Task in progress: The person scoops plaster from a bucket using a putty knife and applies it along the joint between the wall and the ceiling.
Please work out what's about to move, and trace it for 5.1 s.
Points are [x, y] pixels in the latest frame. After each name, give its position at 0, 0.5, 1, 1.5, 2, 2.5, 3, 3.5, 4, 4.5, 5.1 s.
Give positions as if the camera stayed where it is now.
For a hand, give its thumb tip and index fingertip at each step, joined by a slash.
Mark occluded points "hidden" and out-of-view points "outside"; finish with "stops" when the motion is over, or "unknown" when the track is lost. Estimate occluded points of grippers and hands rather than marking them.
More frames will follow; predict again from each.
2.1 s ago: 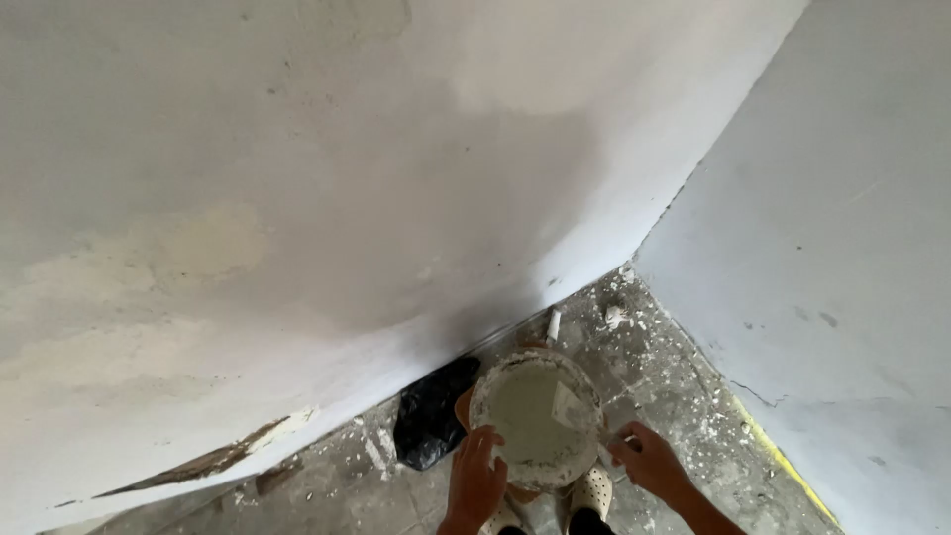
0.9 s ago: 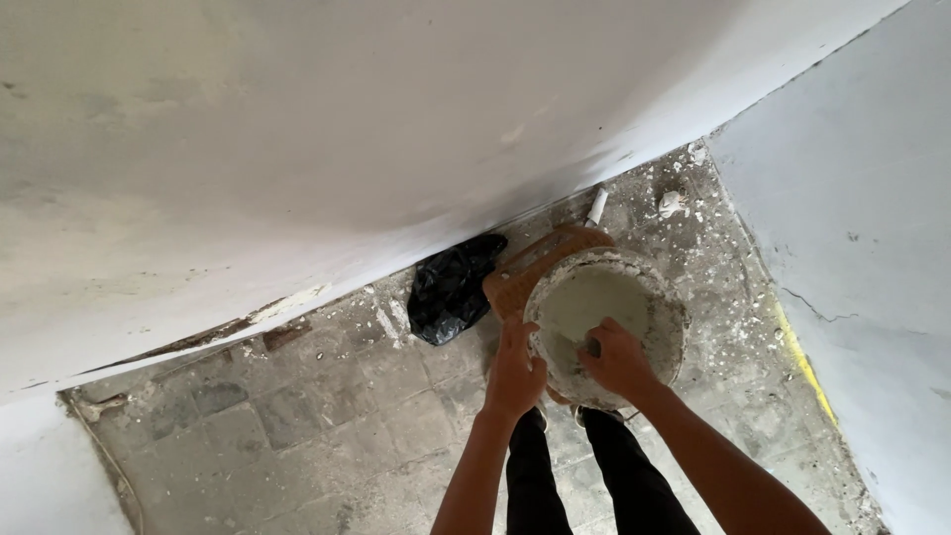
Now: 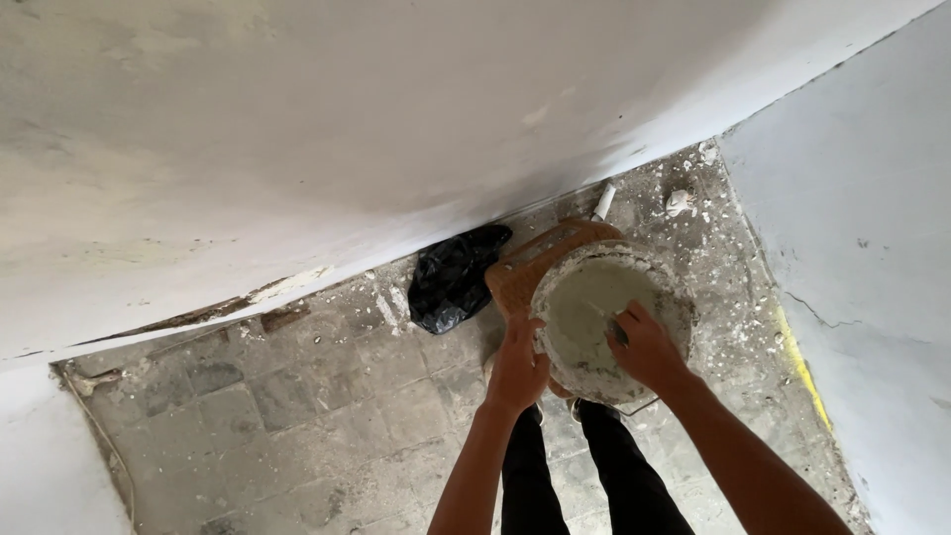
plaster-covered putty knife: [611, 322] [616, 339] [600, 329] [573, 332] [565, 352] [627, 337] [609, 328] [613, 326] [631, 349] [621, 343] [599, 337]
right hand: [608, 335]/[614, 324] [618, 352]/[623, 340] [596, 337]/[603, 324] [573, 341]/[581, 327] [573, 380]/[572, 362] [637, 348]/[642, 337] [618, 353]/[621, 340] [620, 338]/[624, 342] [653, 366]/[644, 365] [634, 346]/[629, 366] [603, 345]/[605, 365]

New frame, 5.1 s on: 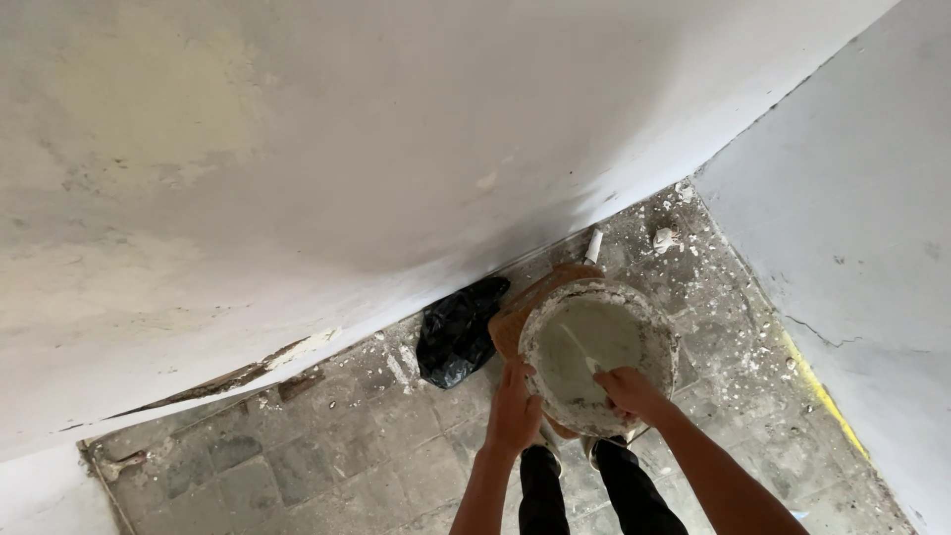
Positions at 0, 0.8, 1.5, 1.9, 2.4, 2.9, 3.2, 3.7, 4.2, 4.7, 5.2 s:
plaster-covered putty knife: [593, 366] [602, 369] [623, 371] [657, 406] [794, 369] outside outside outside outside outside outside
left hand: [534, 397]/[532, 371] [537, 398]/[536, 371] [538, 403]/[536, 366] [541, 411]/[546, 386] [566, 393]/[572, 369] [700, 405]/[713, 381] [770, 389]/[788, 367] [796, 267]/[819, 247] [778, 141]/[801, 122] [864, 12]/outside outside
right hand: [597, 373]/[603, 394] [605, 375]/[610, 398] [630, 386]/[635, 401] [668, 437]/[673, 427] [820, 421]/[816, 401] outside outside outside outside outside outside

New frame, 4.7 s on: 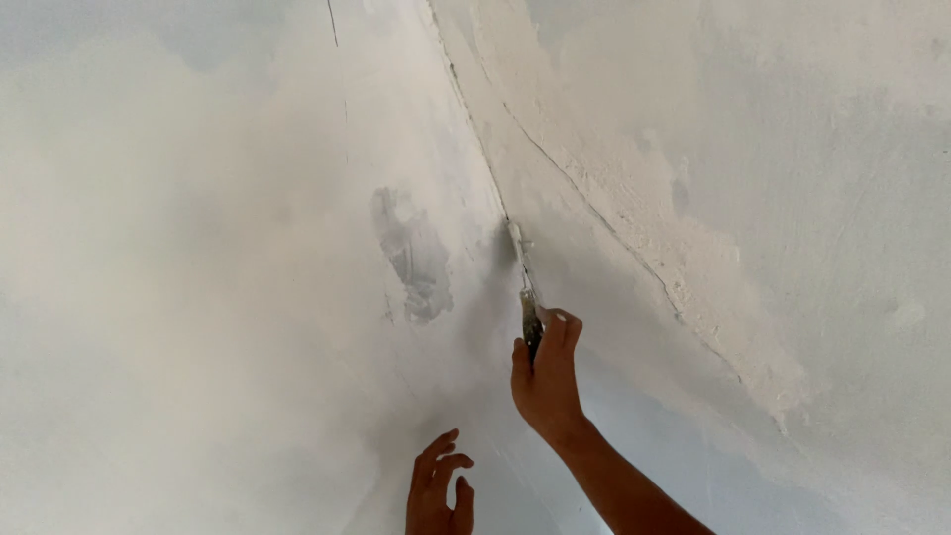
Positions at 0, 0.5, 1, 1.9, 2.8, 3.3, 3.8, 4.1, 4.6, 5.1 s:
plaster-covered putty knife: [528, 290] [507, 233] [515, 237] [513, 248] [559, 219] [558, 219] [548, 224] [542, 220] [505, 265] [505, 239]
left hand: [455, 484]/[465, 465] [447, 448]/[459, 436] [435, 411]/[447, 399] [418, 274]/[432, 266] [440, 286]/[448, 280] [445, 286]/[453, 282] [450, 287]/[457, 283] [450, 291]/[458, 288] [387, 308]/[402, 302] [395, 306]/[408, 301]
right hand: [522, 347]/[541, 315] [467, 291]/[489, 264] [481, 304]/[491, 283] [484, 318]/[489, 300] [571, 246]/[570, 231] [572, 236]/[574, 229] [567, 242]/[566, 235] [551, 249]/[551, 243] [486, 330]/[488, 308] [489, 298]/[491, 283]

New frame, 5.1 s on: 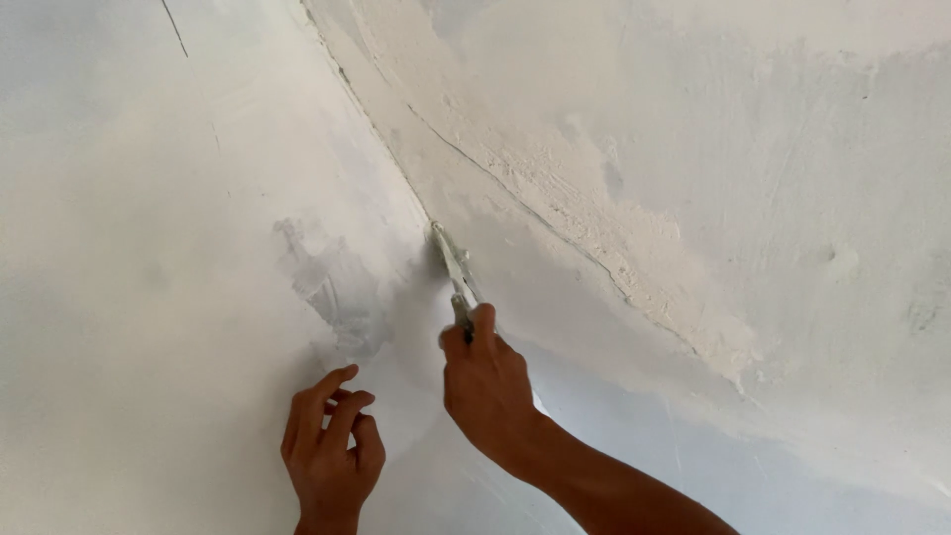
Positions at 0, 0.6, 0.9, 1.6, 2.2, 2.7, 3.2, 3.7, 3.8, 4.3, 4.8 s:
plaster-covered putty knife: [461, 288] [468, 323] [454, 299] [452, 298] [464, 287] [457, 278] [472, 338] [480, 332] [489, 345] [502, 350] [523, 291]
left hand: [350, 411]/[365, 401] [345, 412]/[361, 400] [348, 416]/[362, 402] [353, 420]/[368, 407] [359, 421]/[372, 410] [369, 427]/[382, 415] [411, 411]/[419, 398] [414, 418]/[421, 407] [406, 423]/[415, 413] [408, 427]/[419, 418] [415, 431]/[425, 422]
right hand: [460, 363]/[457, 345] [468, 406]/[469, 389] [445, 388]/[446, 372] [436, 387]/[439, 374] [462, 369]/[460, 353] [456, 362]/[454, 344] [480, 424]/[475, 405] [482, 413]/[475, 395] [502, 426]/[494, 407] [514, 416]/[506, 401] [549, 318]/[544, 300]

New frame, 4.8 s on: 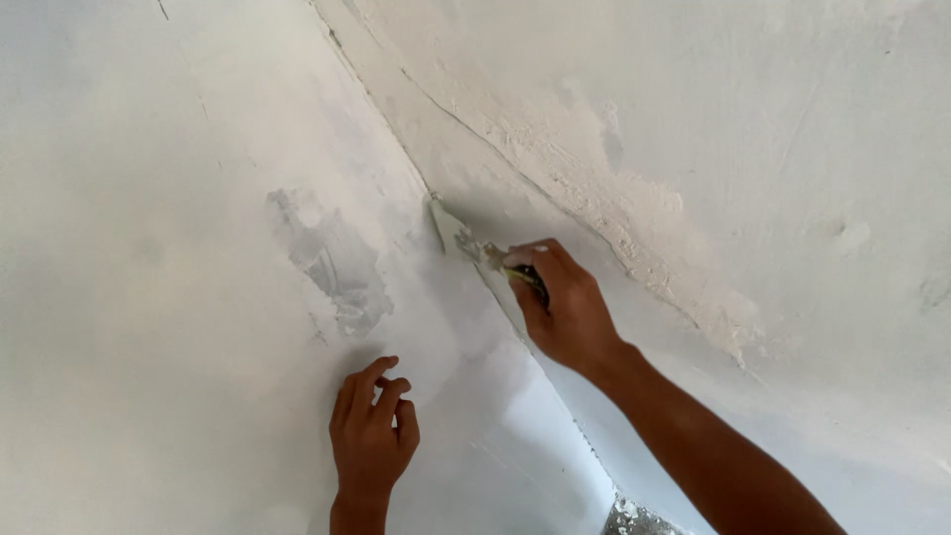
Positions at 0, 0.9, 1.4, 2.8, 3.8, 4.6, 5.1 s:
plaster-covered putty knife: [490, 256] [491, 246] [498, 245] [482, 288] [402, 275] [362, 315] [455, 293]
left hand: [393, 401]/[403, 392] [403, 391]/[413, 384] [407, 386]/[413, 381] [408, 394]/[417, 388] [252, 508]/[263, 504] [236, 509]/[228, 497] [281, 430]/[304, 422]
right hand: [518, 281]/[512, 263] [518, 268]/[514, 253] [521, 267]/[514, 253] [502, 321]/[508, 295] [380, 352]/[401, 295] [333, 384]/[355, 322] [478, 345]/[477, 313]

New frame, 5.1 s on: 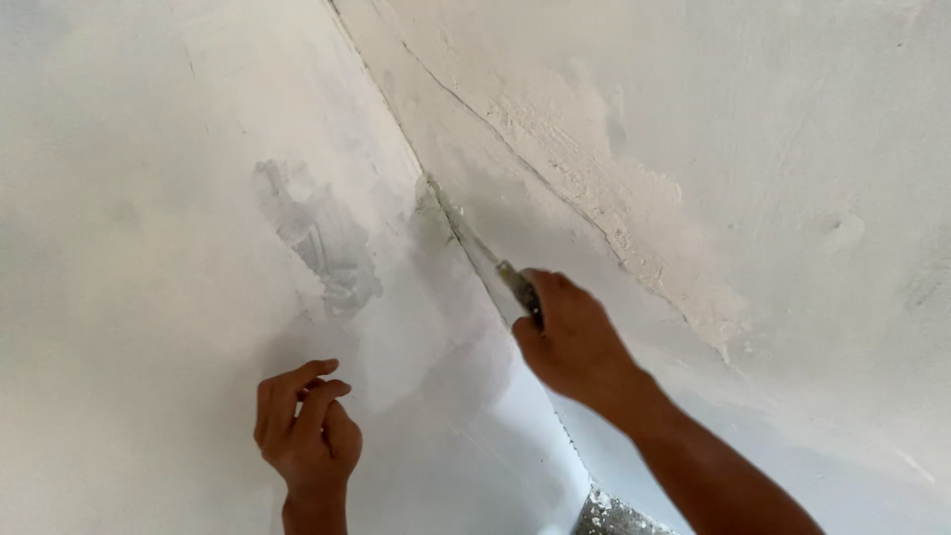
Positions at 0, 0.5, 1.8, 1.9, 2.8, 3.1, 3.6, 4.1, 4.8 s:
plaster-covered putty knife: [502, 269] [515, 244] [526, 248] [532, 245] [534, 223] [516, 237] [516, 241] [492, 223] [504, 254]
left hand: [318, 391]/[343, 386] [344, 402]/[364, 399] [346, 418]/[362, 417] [346, 418]/[362, 417] [363, 406]/[377, 410] [388, 359]/[401, 362] [404, 333]/[410, 339] [401, 346]/[407, 351] [404, 349]/[411, 354]
right hand: [524, 322]/[521, 291] [539, 258]/[541, 255] [543, 260]/[554, 264] [547, 255]/[558, 262] [556, 235]/[567, 240] [536, 247]/[552, 261] [534, 253]/[552, 265] [512, 241]/[528, 248] [520, 270]/[532, 257]

